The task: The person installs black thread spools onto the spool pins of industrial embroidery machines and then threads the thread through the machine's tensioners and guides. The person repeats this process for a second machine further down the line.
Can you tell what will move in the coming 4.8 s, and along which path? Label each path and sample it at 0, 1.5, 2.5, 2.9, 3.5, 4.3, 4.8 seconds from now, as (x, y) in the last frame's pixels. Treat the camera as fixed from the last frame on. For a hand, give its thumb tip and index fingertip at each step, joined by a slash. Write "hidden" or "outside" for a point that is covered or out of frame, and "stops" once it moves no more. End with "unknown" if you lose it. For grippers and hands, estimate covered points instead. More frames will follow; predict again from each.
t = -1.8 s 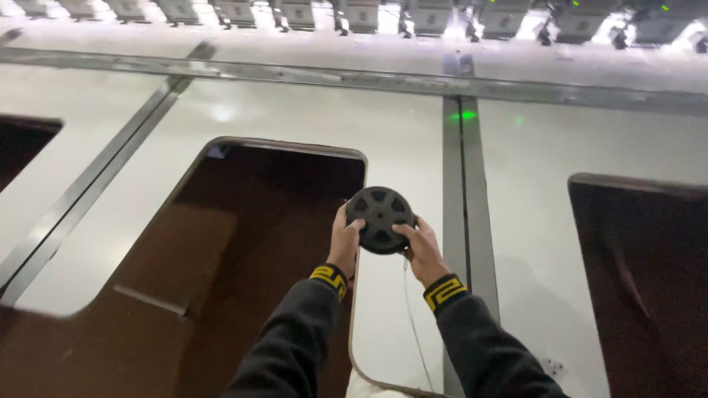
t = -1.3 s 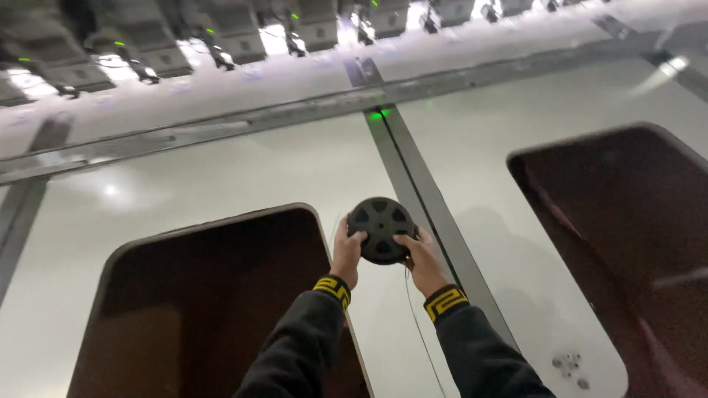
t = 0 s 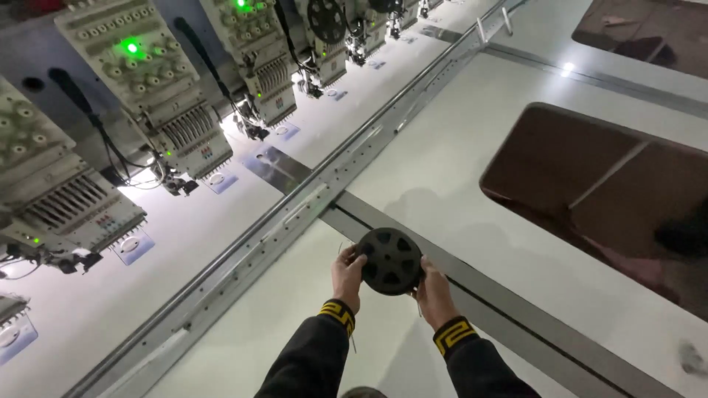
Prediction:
black plastic spool reel: (388, 261) (354, 176) (370, 170) (373, 152) (379, 152) (343, 177) (344, 159)
left hand: (366, 257)/(359, 245) (342, 168)/(340, 172) (332, 160)/(346, 154) (330, 155)/(344, 152) (348, 168)/(358, 164) (313, 164)/(319, 176) (305, 167)/(316, 173)
right hand: (421, 253)/(408, 253) (357, 198)/(369, 167) (383, 159)/(385, 163) (392, 143)/(387, 139) (390, 154)/(387, 155) (341, 158)/(348, 151) (356, 144)/(358, 138)

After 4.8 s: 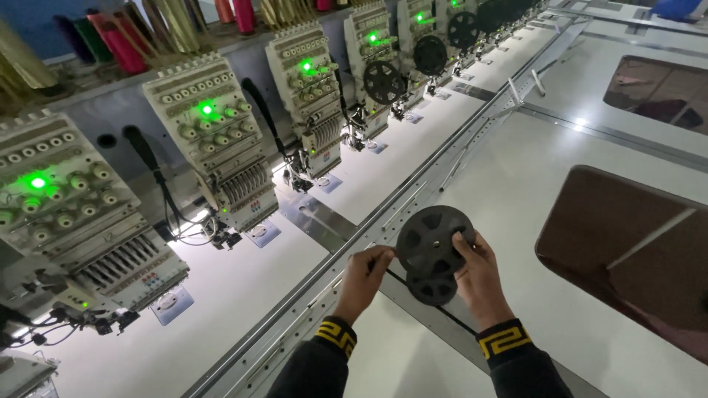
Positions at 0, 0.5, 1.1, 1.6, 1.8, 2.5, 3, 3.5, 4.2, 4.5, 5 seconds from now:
black plastic spool reel: (436, 242) (430, 230) (414, 227) (344, 225) (319, 201) (290, 157) (289, 137) (290, 118) (301, 110) stops
left hand: (394, 250)/(403, 254) (390, 282)/(403, 291) (363, 257)/(375, 255) (339, 225)/(341, 225) (308, 209)/(312, 206) (293, 161)/(286, 160) (297, 142)/(287, 137) (304, 126)/(284, 113) (323, 120)/(294, 99) (311, 112)/(297, 100) (292, 115)/(290, 102)
right hand: (454, 230)/(450, 219) (450, 227)/(441, 214) (435, 231)/(419, 213) (371, 217)/(368, 214) (339, 230)/(335, 232) (327, 154)/(328, 143) (302, 119)/(303, 117) (302, 120)/(301, 118) (307, 115)/(303, 110) (317, 119)/(312, 114) (321, 121)/(316, 118)

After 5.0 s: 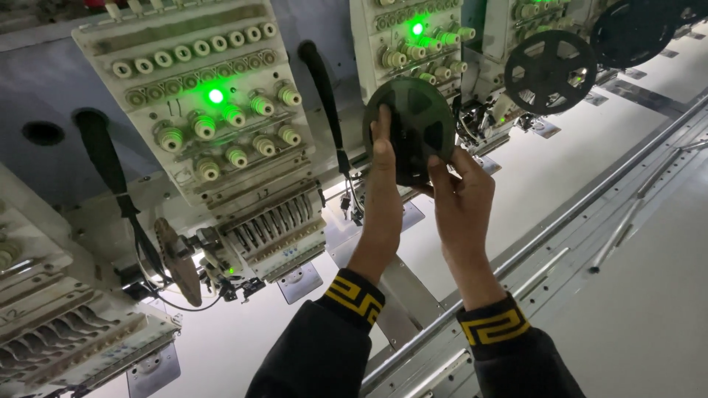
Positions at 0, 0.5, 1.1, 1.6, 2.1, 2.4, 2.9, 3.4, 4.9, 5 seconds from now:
left hand: (379, 147)/(379, 109) (394, 154)/(392, 116) (368, 145)/(375, 130) (404, 140)/(402, 134) (400, 138)/(397, 132) (401, 136)/(396, 129) (405, 132)/(402, 131) (390, 145)/(390, 144) (380, 168)/(390, 149) (378, 186)/(385, 169)
right hand: (434, 158)/(426, 147) (435, 160)/(427, 154) (444, 157)/(435, 148) (436, 158)/(429, 150) (437, 160)/(429, 152) (434, 163)/(428, 155) (436, 162)/(429, 154) (433, 162)/(425, 157) (426, 187)/(421, 167) (427, 197)/(424, 176)

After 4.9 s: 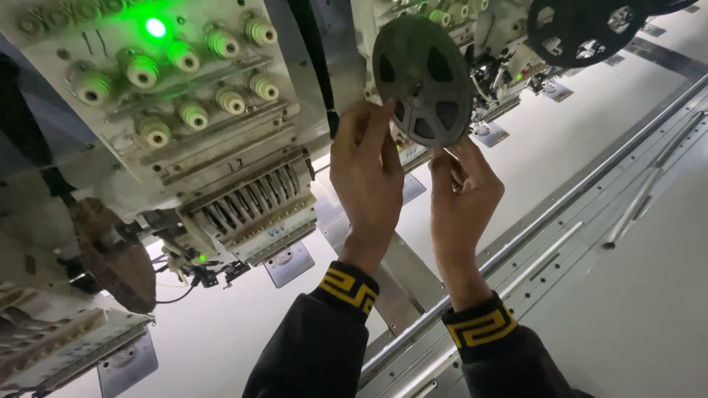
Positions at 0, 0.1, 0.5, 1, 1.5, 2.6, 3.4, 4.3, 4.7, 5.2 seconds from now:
black plastic spool reel: (420, 82) (429, 123) stops
thin thread strand: hidden hidden hidden (397, 153) (399, 191) (363, 213) (362, 214) (355, 216) stops
left hand: (381, 129)/(393, 103) (377, 152)/(386, 131) (372, 187)/(358, 164) (369, 221)/(355, 200) (350, 228)/(343, 218) (359, 226)/(351, 218) (355, 216)/(356, 216) (347, 214)/(347, 214) (337, 219)/(339, 219) (340, 218)/(343, 217)
right hand: (438, 152)/(433, 127) (437, 166)/(435, 139) (408, 164)/(411, 143) (382, 154)/(384, 157) (390, 194)/(389, 199) (358, 216)/(360, 216) (368, 214)/(363, 214) (358, 219)/(356, 223) (363, 219)/(361, 223) (357, 219)/(356, 222)

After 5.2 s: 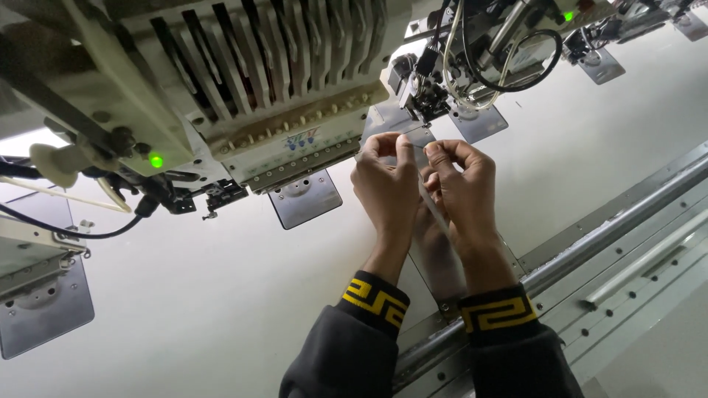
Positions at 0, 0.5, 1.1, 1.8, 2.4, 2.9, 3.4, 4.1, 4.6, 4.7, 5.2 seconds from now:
thin thread strand: (418, 144) (421, 143) (419, 141) (409, 128) (414, 124) stops
left hand: (400, 141)/(402, 140) (399, 140)/(403, 142) (399, 140)/(403, 147) (392, 128)/(402, 141) (394, 123)/(404, 136) (395, 121)/(404, 136) (395, 120)/(407, 140) (393, 121)/(406, 135) (401, 119)/(408, 131) stops
right hand: (428, 146)/(422, 152) (432, 146)/(428, 148) (439, 142)/(434, 144) (429, 166)/(419, 129) (431, 166)/(422, 131) (430, 169)/(426, 130) stops

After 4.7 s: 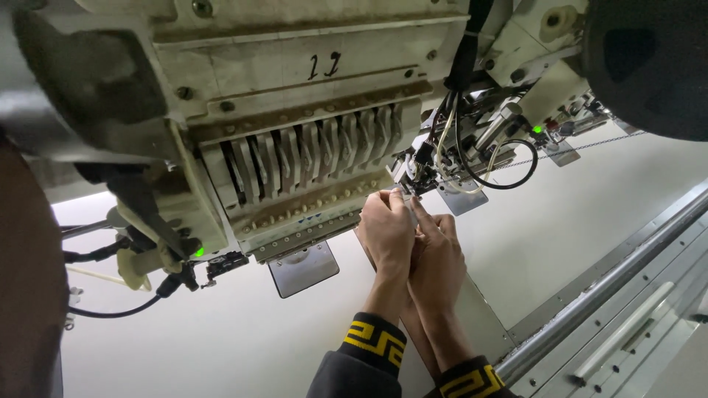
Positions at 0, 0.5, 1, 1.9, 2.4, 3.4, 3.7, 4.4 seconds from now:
left hand: (394, 191)/(398, 199) (394, 191)/(397, 196) (404, 188)/(404, 196) (401, 191)/(400, 193) (398, 192)/(403, 193) (405, 193)/(402, 186) (396, 206)/(390, 188) (391, 215)/(384, 208)

